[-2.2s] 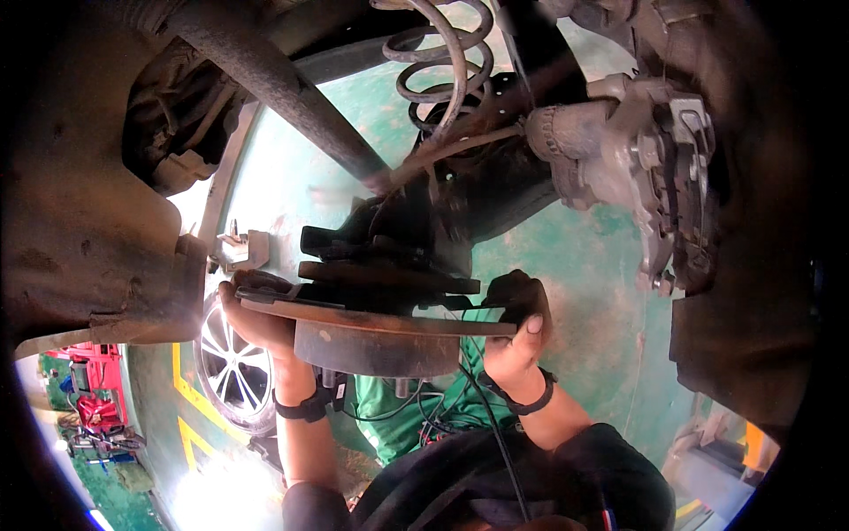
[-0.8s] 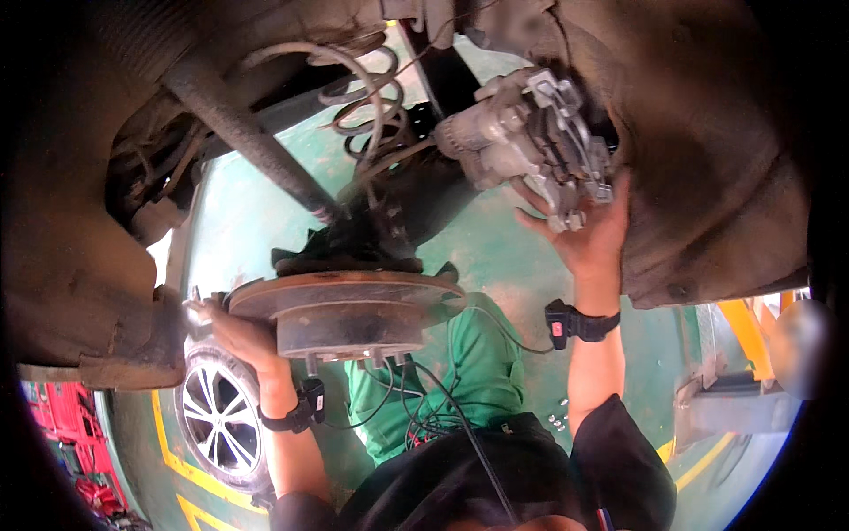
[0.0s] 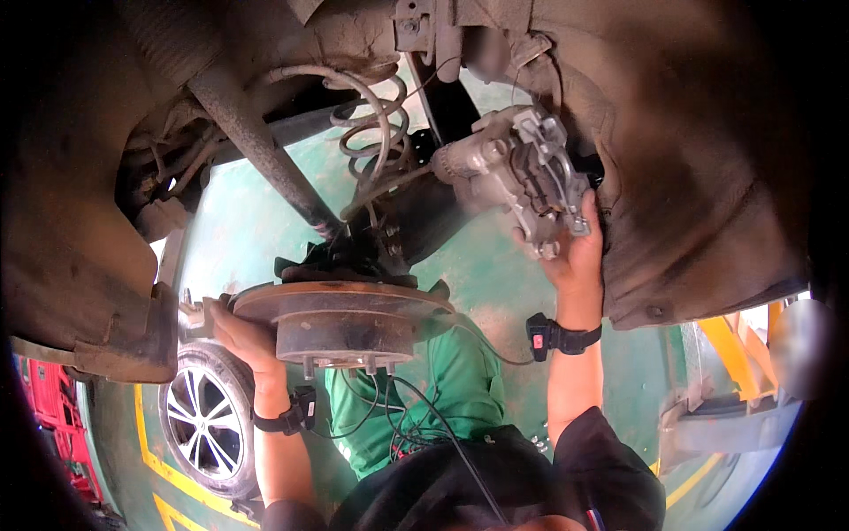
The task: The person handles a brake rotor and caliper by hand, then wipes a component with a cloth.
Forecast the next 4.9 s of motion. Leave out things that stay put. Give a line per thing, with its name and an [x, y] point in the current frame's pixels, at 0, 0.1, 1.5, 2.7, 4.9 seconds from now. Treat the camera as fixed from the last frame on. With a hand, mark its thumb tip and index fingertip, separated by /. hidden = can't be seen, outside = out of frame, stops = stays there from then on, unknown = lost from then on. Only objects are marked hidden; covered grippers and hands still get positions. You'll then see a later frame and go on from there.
left hand: [212, 299]/[230, 287] [214, 302]/[228, 289] [440, 66]/[486, 1] [433, 53]/[401, 46] [445, 87]/[457, 67]
right hand: [597, 192]/[545, 172] [592, 189]/[547, 170] [578, 185]/[541, 170] [580, 190]/[546, 177] [558, 238]/[568, 228]

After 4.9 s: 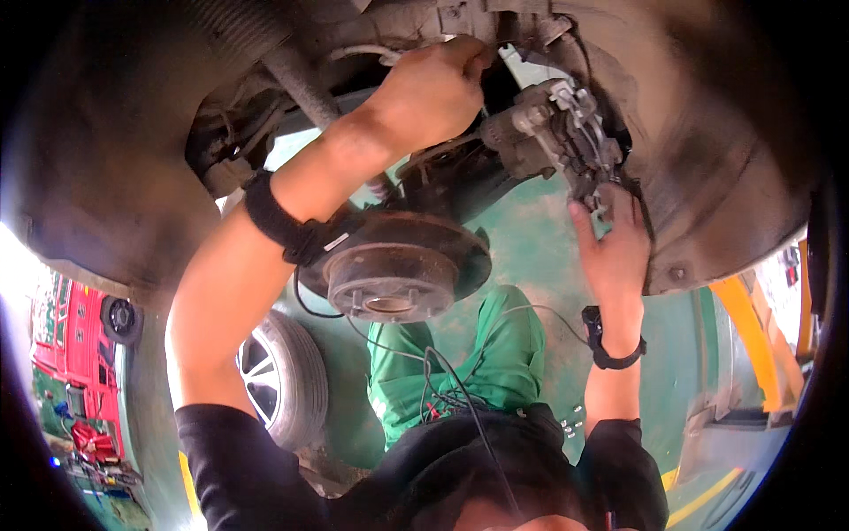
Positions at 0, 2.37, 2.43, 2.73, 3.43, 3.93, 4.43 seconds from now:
rusty brake rotor: [393, 269] [412, 262] stops
grey metal brake caliper: [557, 137] [559, 134] [547, 135] [549, 140] [542, 140] [536, 148] [536, 148]
left hand: [481, 63]/[492, 47] [388, 231]/[396, 207] [389, 231]/[397, 206] [393, 229]/[398, 206] [397, 229]/[401, 202] [393, 224]/[399, 205] [391, 232]/[397, 200]
right hand: [590, 203]/[600, 195] [597, 201]/[603, 193] [595, 200]/[602, 190] [598, 198]/[612, 183] [597, 197]/[610, 184] [577, 230]/[598, 221] [453, 317]/[472, 311]

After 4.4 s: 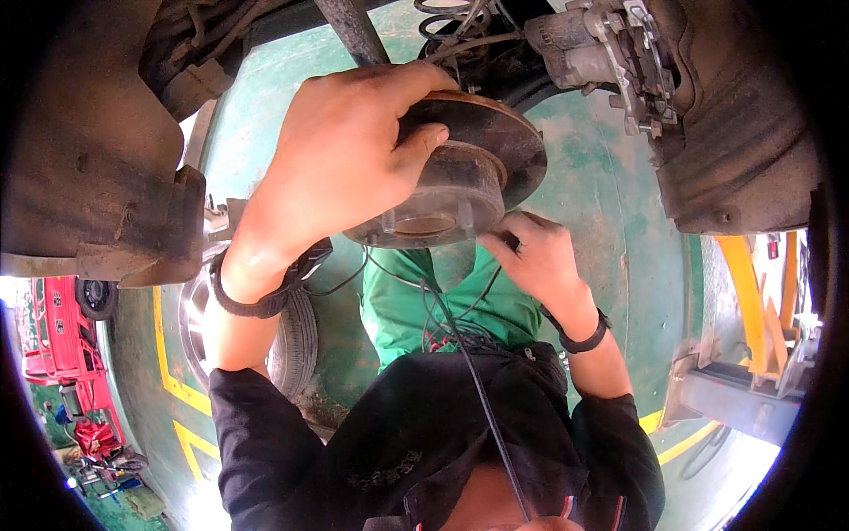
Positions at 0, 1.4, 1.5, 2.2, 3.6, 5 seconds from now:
rusty brake rotor: [444, 169] [375, 177] [383, 177] [268, 156] [419, 155] [418, 157]
left hand: [432, 130]/[443, 87] [333, 224]/[266, 175] [320, 221]/[257, 178] [243, 212]/[231, 191] [382, 221]/[301, 164] [376, 218]/[304, 168]
right hand: [479, 241]/[499, 234] [511, 225]/[523, 222] [558, 212]/[566, 215] [551, 355]/[557, 355] [472, 237]/[489, 230] [489, 208]/[464, 263]

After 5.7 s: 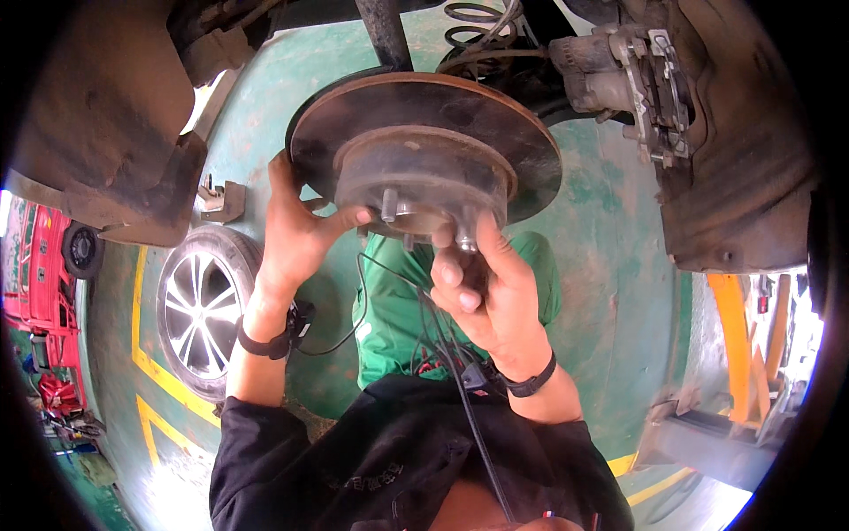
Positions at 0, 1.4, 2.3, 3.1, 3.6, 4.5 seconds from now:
right hand: [498, 209]/[448, 234] [489, 258]/[483, 220] [490, 272]/[476, 259] [486, 269]/[474, 248] [491, 269]/[485, 262] [456, 252]/[474, 255]

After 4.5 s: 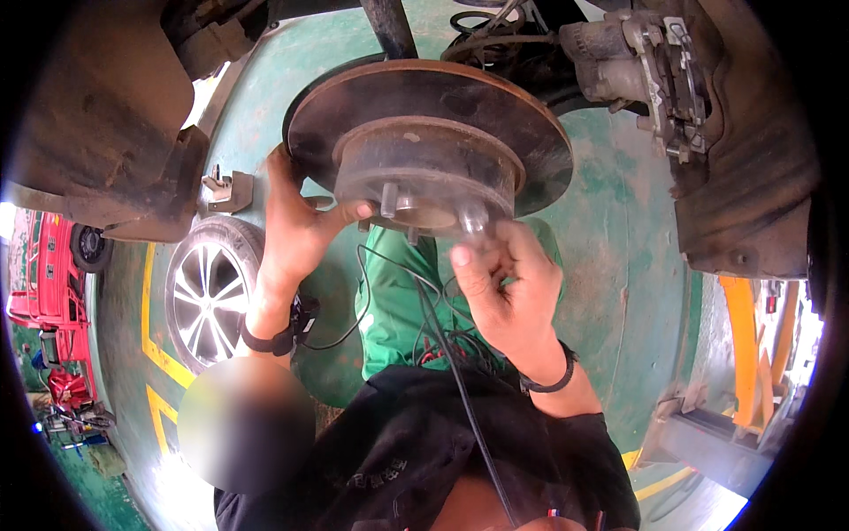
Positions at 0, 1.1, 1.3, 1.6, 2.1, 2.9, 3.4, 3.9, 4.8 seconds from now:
left hand: [371, 204]/[307, 143] [382, 215]/[315, 143] stops
right hand: [459, 248]/[478, 252] [466, 228]/[486, 248] [462, 224]/[490, 246] [474, 217]/[497, 248] [467, 220]/[495, 245] [468, 222]/[497, 245] [469, 218]/[499, 240] [470, 214]/[500, 238] [473, 228]/[498, 244]

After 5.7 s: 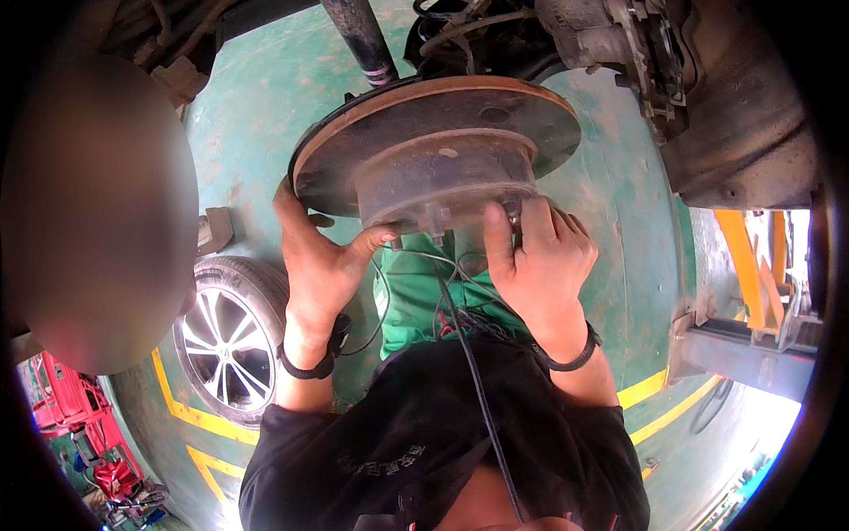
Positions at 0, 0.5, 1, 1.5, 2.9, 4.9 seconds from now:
rusty brake rotor: [440, 153] [447, 154] [439, 148] [433, 164] [427, 169] [439, 174]
left hand: [394, 233]/[303, 172] [403, 242]/[343, 176] [404, 235]/[339, 171] [396, 240]/[330, 195] [318, 212]/[291, 195] [297, 140]/[305, 121]
right hand: [491, 207]/[523, 223] [496, 206]/[528, 216] [498, 215]/[524, 234] [564, 145]/[564, 114] [554, 132]/[552, 109] [677, 125]/[682, 112]

